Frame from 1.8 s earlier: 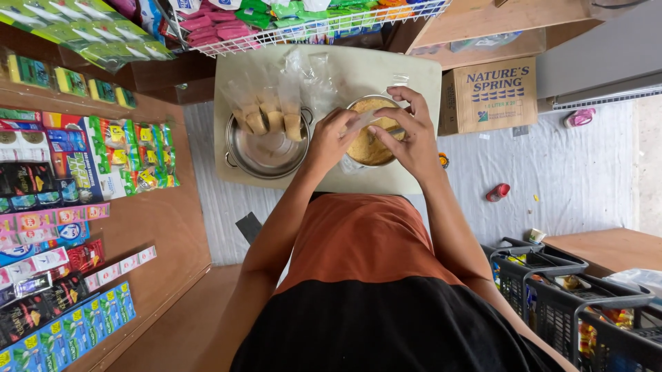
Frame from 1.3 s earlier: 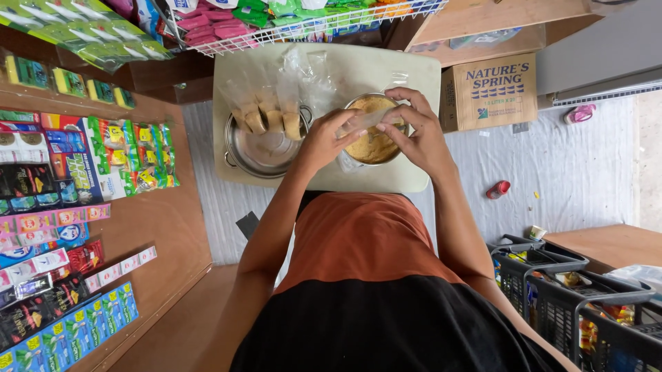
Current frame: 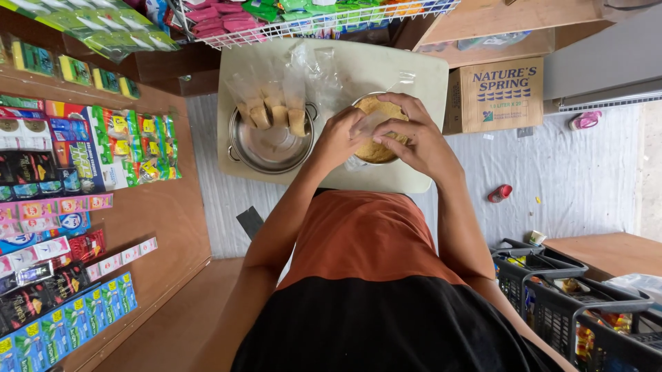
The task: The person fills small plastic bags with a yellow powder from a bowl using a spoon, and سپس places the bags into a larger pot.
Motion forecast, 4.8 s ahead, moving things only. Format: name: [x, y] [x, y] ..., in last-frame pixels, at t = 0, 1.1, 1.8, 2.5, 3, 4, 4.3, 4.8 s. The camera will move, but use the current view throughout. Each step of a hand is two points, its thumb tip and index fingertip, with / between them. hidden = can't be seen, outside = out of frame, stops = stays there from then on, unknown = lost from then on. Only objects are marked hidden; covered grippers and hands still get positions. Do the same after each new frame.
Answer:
small clear plastic bag: [367, 124] [350, 126] [333, 128] [335, 127] [333, 127] [326, 125] [331, 125] [345, 123]
metal spoon: hidden hidden [391, 127] [388, 124] [389, 128] [388, 103] [369, 115] [390, 119]
left hand: [366, 136]/[363, 121] [355, 117]/[342, 122] [344, 120]/[328, 127] [342, 121]/[327, 127] [339, 122]/[326, 128] [334, 118]/[319, 127] [337, 121]/[324, 126] [345, 123]/[335, 125]
right hand: [379, 144]/[377, 136] [356, 156]/[357, 134] [403, 127]/[412, 117] [407, 122]/[404, 115] [404, 126]/[408, 123] [387, 101]/[385, 96] [378, 113]/[375, 113] [415, 106]/[406, 113]

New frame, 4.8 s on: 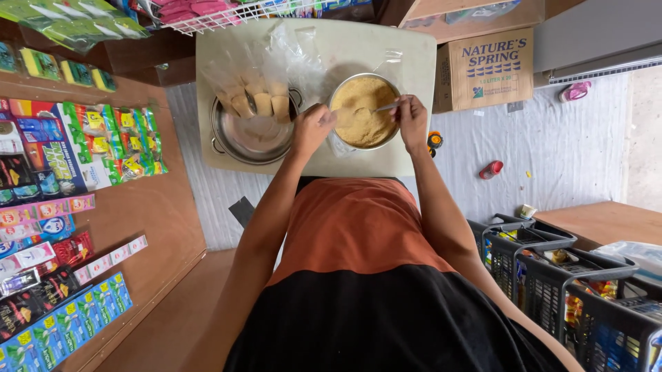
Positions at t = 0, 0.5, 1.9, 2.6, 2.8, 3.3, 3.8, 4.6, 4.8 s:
small clear plastic bag: [333, 116] [342, 110] [331, 116] [333, 118] [337, 117] [340, 115] [346, 114] [337, 117] [336, 117]
metal spoon: [380, 110] [395, 98] [377, 104] [381, 104] [392, 96] [382, 99] [365, 112] [382, 96] [371, 104]
left hand: [334, 116]/[323, 118] [341, 110]/[331, 113] [335, 118]/[326, 113] [337, 120]/[330, 113] [338, 121]/[332, 110] [343, 123]/[337, 111] [351, 121]/[343, 107] [340, 124]/[335, 112] [339, 124]/[333, 113]
right hand: [405, 95]/[395, 102] [429, 82]/[417, 89] [391, 95]/[387, 99] [409, 93]/[398, 98] [427, 83]/[414, 89] [413, 81]/[402, 90] [378, 115]/[374, 111] [382, 95]/[381, 89] [374, 98]/[373, 100]

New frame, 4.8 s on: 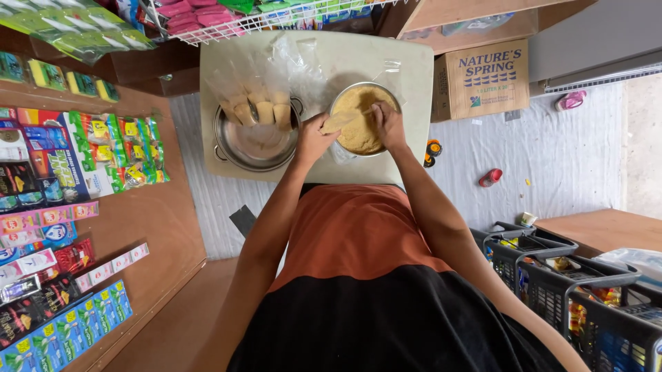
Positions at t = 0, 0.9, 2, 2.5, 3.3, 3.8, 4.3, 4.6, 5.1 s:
metal spoon: [370, 111] [390, 102] [364, 118] [376, 112] [372, 124] [393, 102] [383, 101] [367, 111] [368, 117]
right hand: [374, 105]/[372, 106] [428, 86]/[414, 93] [375, 117]/[371, 114] [409, 107]/[400, 109] [385, 111]/[381, 117] [433, 87]/[418, 94] [415, 83]/[403, 91] [386, 103]/[380, 105] [389, 115]/[385, 114]

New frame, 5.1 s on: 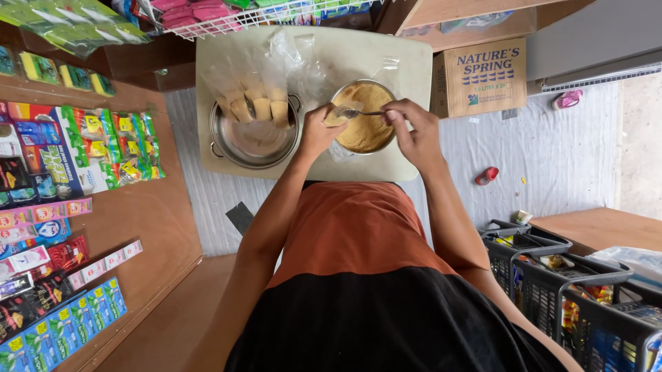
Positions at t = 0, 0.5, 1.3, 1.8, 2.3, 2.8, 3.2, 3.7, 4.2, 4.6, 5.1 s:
metal spoon: [369, 113] [376, 109] [391, 101] [387, 98] [362, 113] [368, 113] [379, 109] [399, 90] [383, 105] [374, 117] [395, 99]
right hand: [390, 111]/[386, 109] [394, 99]/[388, 102] [425, 88]/[412, 95] [421, 82]/[409, 89] [376, 110]/[371, 109] [383, 111]/[378, 109] [410, 104]/[404, 106] [444, 85]/[431, 88] [385, 106]/[383, 98] [387, 108]/[384, 112] [435, 86]/[422, 93]

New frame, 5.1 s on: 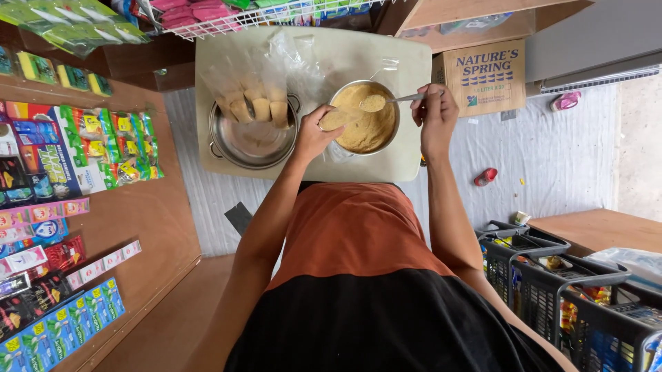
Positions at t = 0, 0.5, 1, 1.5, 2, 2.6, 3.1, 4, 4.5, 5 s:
metal spoon: [395, 99] [370, 107] [373, 112] [374, 101] [363, 117] [395, 94] [392, 98] [369, 112] [380, 110] [372, 117]
left hand: [344, 127]/[339, 113] [350, 127]/[345, 114] [351, 126]/[346, 113] [342, 125]/[335, 112] [337, 127]/[331, 113] [345, 125]/[339, 112] [350, 129]/[345, 118] [356, 129]/[353, 113] [353, 128]/[349, 111] [342, 128]/[338, 115]
right hand: [435, 86]/[421, 93] [392, 98]/[386, 102] [397, 112]/[393, 113] [390, 91]/[385, 95] [375, 104]/[368, 112] [432, 81]/[418, 88] [426, 79]/[413, 88] [384, 117]/[380, 112] [410, 107]/[406, 109] [388, 100]/[384, 105]

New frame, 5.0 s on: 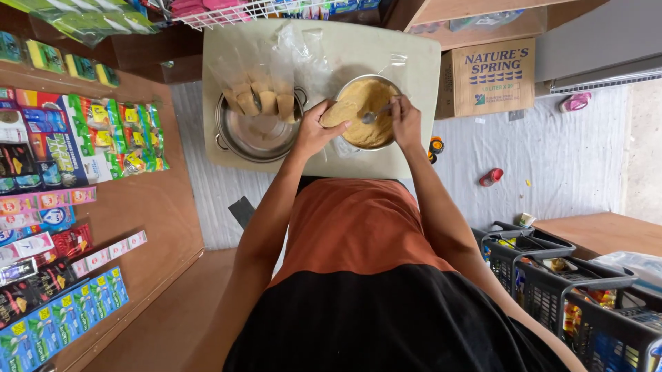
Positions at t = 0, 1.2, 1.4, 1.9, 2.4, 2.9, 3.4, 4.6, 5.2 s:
small clear plastic bag: [338, 113] [346, 112] [350, 112] [351, 112] [344, 111] [339, 113] [338, 113] [360, 99] [361, 96]
metal spoon: [379, 113] [405, 89] [395, 92] [382, 104] [414, 80] [368, 113] [402, 93] [384, 90] [405, 78]
left hand: [349, 123]/[345, 110] [355, 124]/[350, 110] [357, 125]/[352, 110] [359, 125]/[355, 108] [354, 121]/[349, 107] [348, 123]/[343, 108] [348, 124]/[343, 109] [372, 110]/[368, 89] [373, 107]/[368, 92]
right hand: [394, 96]/[391, 101] [449, 69]/[434, 79] [427, 75]/[414, 82] [399, 107]/[396, 106] [464, 69]/[450, 74] [374, 104]/[371, 110] [438, 78]/[425, 85] [399, 88]/[395, 88] [440, 66]/[430, 71]

